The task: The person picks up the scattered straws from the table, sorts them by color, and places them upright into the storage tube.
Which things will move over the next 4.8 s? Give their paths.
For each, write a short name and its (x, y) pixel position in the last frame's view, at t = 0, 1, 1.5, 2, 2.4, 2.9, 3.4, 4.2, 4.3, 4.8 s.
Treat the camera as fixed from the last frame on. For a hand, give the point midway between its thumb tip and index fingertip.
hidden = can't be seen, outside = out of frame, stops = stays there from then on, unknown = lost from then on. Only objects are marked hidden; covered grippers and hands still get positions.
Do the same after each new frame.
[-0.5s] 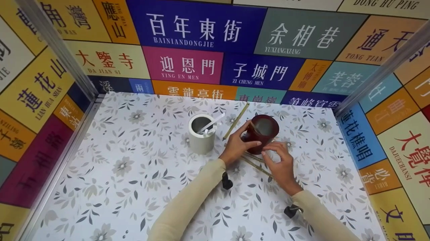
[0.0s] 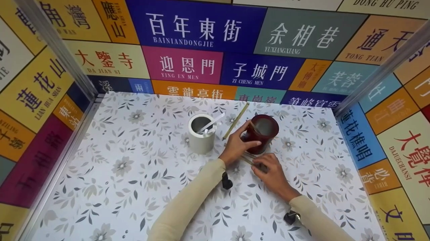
olive-gold wrapped straw: (251, 157) (259, 160) (277, 157) (287, 124) (290, 106) (276, 119) (256, 126) stops
olive-gold wrapped straw: (251, 163) (251, 163) (251, 163) (251, 163) (251, 163) (251, 163) (251, 163) (259, 159) stops
right hand: (256, 161) (275, 169) (290, 159) (292, 126) (290, 110) (276, 122) (275, 134) (262, 154) (261, 155) (260, 157)

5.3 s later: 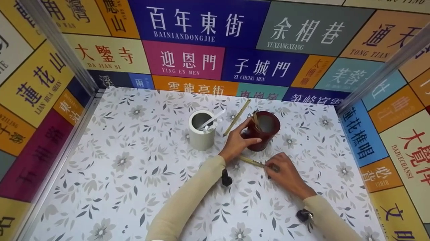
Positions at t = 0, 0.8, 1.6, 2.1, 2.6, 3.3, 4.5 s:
olive-gold wrapped straw: (256, 163) (269, 128) (273, 99) (261, 114) stops
olive-gold wrapped straw: (236, 118) (236, 118) (236, 118) (236, 118) (236, 118) (239, 115) (247, 116)
left hand: (259, 125) (259, 125) (259, 124) (259, 124) (259, 125) (248, 120) (246, 126)
right hand: (270, 163) (290, 137) (274, 106) (279, 117) (275, 128) (270, 130) (272, 133)

